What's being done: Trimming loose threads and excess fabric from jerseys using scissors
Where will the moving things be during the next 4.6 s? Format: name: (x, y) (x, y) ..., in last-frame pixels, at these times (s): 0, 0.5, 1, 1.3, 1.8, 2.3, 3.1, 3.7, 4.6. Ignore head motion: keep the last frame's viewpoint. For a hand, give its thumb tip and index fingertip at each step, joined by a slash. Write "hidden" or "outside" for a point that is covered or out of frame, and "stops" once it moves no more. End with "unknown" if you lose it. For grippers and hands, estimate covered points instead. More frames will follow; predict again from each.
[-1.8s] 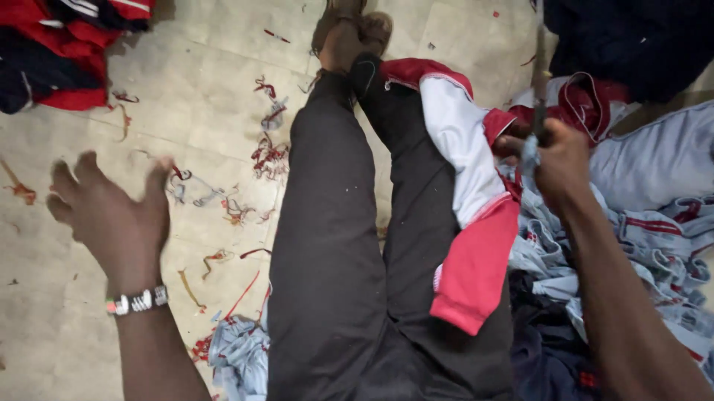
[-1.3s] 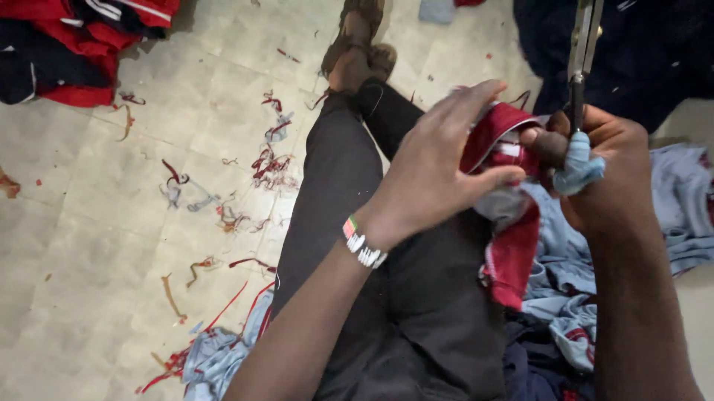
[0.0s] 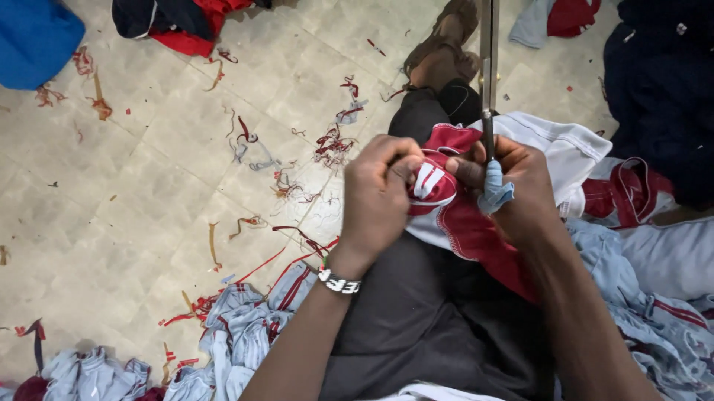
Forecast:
large tailor's scissors: (489, 84) (525, 183) (524, 188) (511, 181) (441, 102) (428, 92) (450, 98) (447, 100) (515, 225)
red and white jersey: (474, 195) (479, 193) (486, 200) (487, 199) (512, 152) (520, 166) (526, 175) (532, 178) (503, 184)
left hand: (420, 152)/(425, 161) (391, 146)/(397, 147) (401, 154)/(403, 158) (407, 161)/(408, 165) (349, 165)/(353, 163) (412, 187)/(412, 174) (411, 177)/(412, 176) (431, 165)/(430, 172) (418, 174)/(419, 162)
right hand: (453, 164)/(471, 164) (559, 261)/(594, 236) (608, 264)/(610, 224) (599, 231)/(602, 210) (437, 172)/(450, 174) (433, 164)/(444, 163) (436, 177)/(456, 173) (433, 178)/(448, 172) (563, 293)/(568, 302)

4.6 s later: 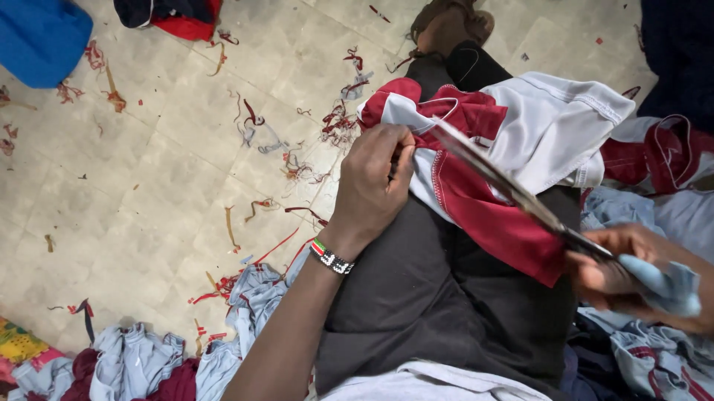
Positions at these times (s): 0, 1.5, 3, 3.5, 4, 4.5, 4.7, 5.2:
large tailor's scissors: (524, 200) (487, 97) (485, 202) (446, 245) (457, 116) (447, 66) (449, 63) (462, 53)
red and white jersey: (502, 156) (465, 152) (469, 153) (467, 160) (485, 148) (484, 120) (491, 116) (498, 116)
left hand: (411, 151)/(410, 138) (315, 150)/(328, 159) (365, 154)/(370, 154) (368, 162)/(373, 162) (395, 162)/(388, 120) (397, 140)/(404, 148) (400, 143)/(407, 151) (398, 147)/(402, 158)
right hand: (577, 270)/(584, 280) (466, 167)/(486, 170) (509, 283)/(509, 290) (480, 315)/(492, 331) (444, 214)/(460, 199) (411, 148)/(436, 146) (409, 149)/(433, 148) (420, 138)/(440, 141)

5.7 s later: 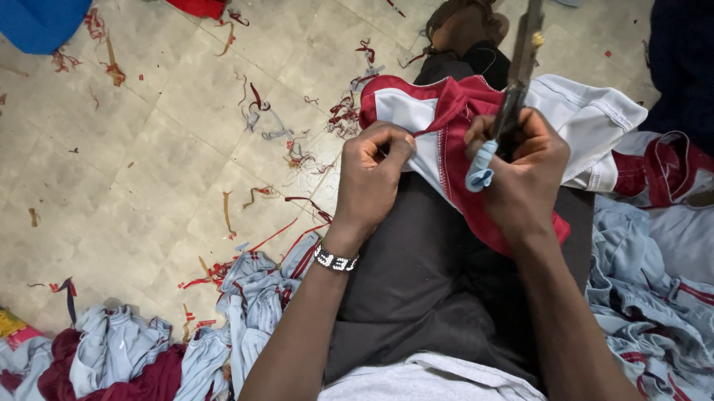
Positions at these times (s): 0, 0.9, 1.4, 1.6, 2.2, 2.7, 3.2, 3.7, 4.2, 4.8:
large tailor's scissors: (528, 47) (704, 217) (651, 138) (573, 161) (501, 207) (525, 154) (496, 192) (502, 217) (499, 219) (482, 243)
red and white jersey: (469, 139) (505, 159) (503, 161) (503, 157) (504, 156) (502, 156) (509, 154) (505, 155) stops
left hand: (413, 140)/(417, 160) (434, 149)/(443, 119) (414, 147)/(434, 122) (417, 148)/(436, 122) (396, 131)/(404, 128) (357, 118)/(363, 116) (418, 147)/(426, 142) (424, 160)/(437, 140) (407, 157)/(428, 140) (407, 148)/(406, 151)
right hand: (463, 137)/(483, 133) (680, 215)/(668, 222) (593, 213)/(615, 206) (556, 240)/(578, 237) (551, 288)/(543, 292) (519, 251)/(536, 245) (508, 270)/(525, 277) (523, 289)/(532, 298) (525, 289)/(532, 300) (524, 314)/(534, 325)

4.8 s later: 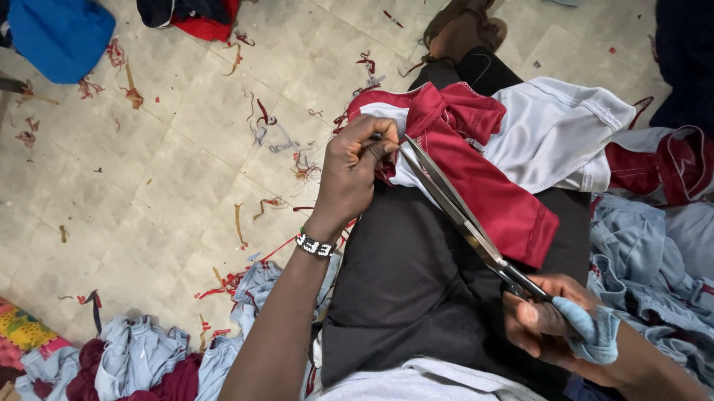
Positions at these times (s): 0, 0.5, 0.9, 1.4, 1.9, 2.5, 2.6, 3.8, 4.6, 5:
large tailor's scissors: (475, 238) (464, 230) (506, 164) (648, 61) (680, 116) (466, 170) (460, 177) outside outside (500, 4)
red and white jersey: (488, 154) (487, 153) (483, 144) (497, 133) (532, 141) (471, 160) (467, 157) (531, 163) (496, 112) (474, 106)
left hand: (393, 147)/(392, 149) (392, 149)/(396, 144) (348, 123)/(332, 91) (390, 126)/(392, 110) (449, 158)/(443, 111) (335, 131)/(332, 136) (333, 135)/(329, 139) (364, 99)/(374, 116) (363, 72)/(413, 80) (412, 106)/(407, 137)
right hand: (519, 308)/(531, 319) (496, 297)/(503, 308) (490, 259)/(532, 243) (600, 171)/(621, 152) (602, 200)/(638, 191) (440, 261)/(477, 246) (444, 259)/(472, 248) (710, 202)/outside (573, 67)/(580, 38) (464, 94)/(495, 82)

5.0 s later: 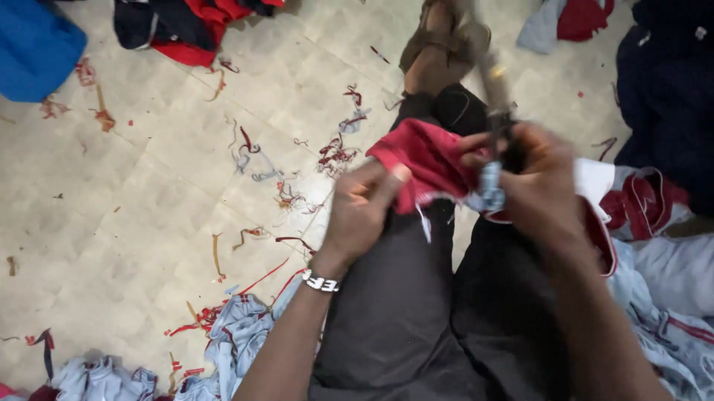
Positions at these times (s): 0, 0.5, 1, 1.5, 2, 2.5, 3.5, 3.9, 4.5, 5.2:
large tailor's scissors: (494, 78) (455, 121) (476, 111) (505, 216) (468, 237) (465, 242) (454, 118) (515, 84) (501, 87) (509, 83)
red and white jersey: (469, 173) (473, 163) (498, 174) (516, 183) (507, 178) (504, 181) (498, 155) (480, 164) (501, 157) (482, 163)
left hand: (407, 171)/(401, 200) (387, 148)/(379, 127) (468, 183)/(467, 177) (414, 172)/(422, 174) (409, 164)/(414, 166) (401, 158)/(404, 159) (317, 166)/(316, 133) (381, 144)/(402, 144) (486, 177)/(488, 176) (372, 136)/(364, 146)
right hand: (458, 159)/(488, 149) (465, 190)/(480, 175) (466, 186)/(478, 176) (506, 316)/(515, 304) (518, 298)/(502, 302) (527, 326)/(513, 300) (473, 189)/(478, 174) (513, 163)/(518, 163) (494, 172)/(500, 171) (490, 166)/(509, 172)

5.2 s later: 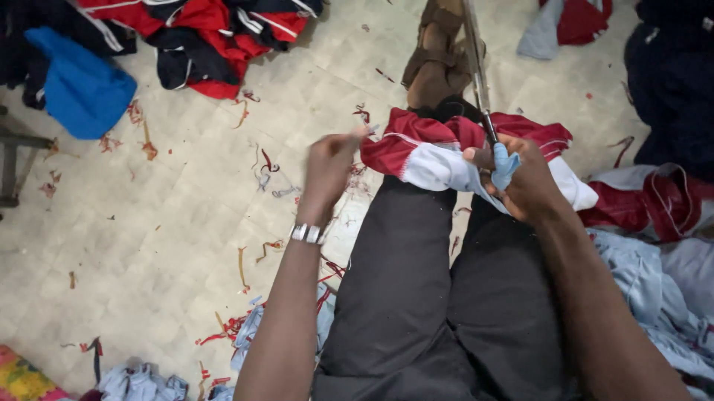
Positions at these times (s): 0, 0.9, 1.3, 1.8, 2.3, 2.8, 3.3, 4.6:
large tailor's scissors: (480, 80) (480, 101) (491, 96) (502, 93) (546, 93) (470, 170) (433, 212) (442, 213)
left hand: (363, 136)/(359, 146) (425, 189)/(435, 174) (399, 175)/(405, 185) (286, 198)/(291, 199) (378, 152)/(385, 158) (381, 159)/(397, 112) (387, 178)/(387, 167) (372, 190)/(377, 171)
right hand: (471, 156)/(488, 160) (472, 176)/(485, 167) (471, 166)/(491, 165) (475, 158)/(496, 162) (508, 162)/(529, 163) (473, 244)/(484, 242) (471, 245)/(465, 273) (472, 290)/(477, 281)

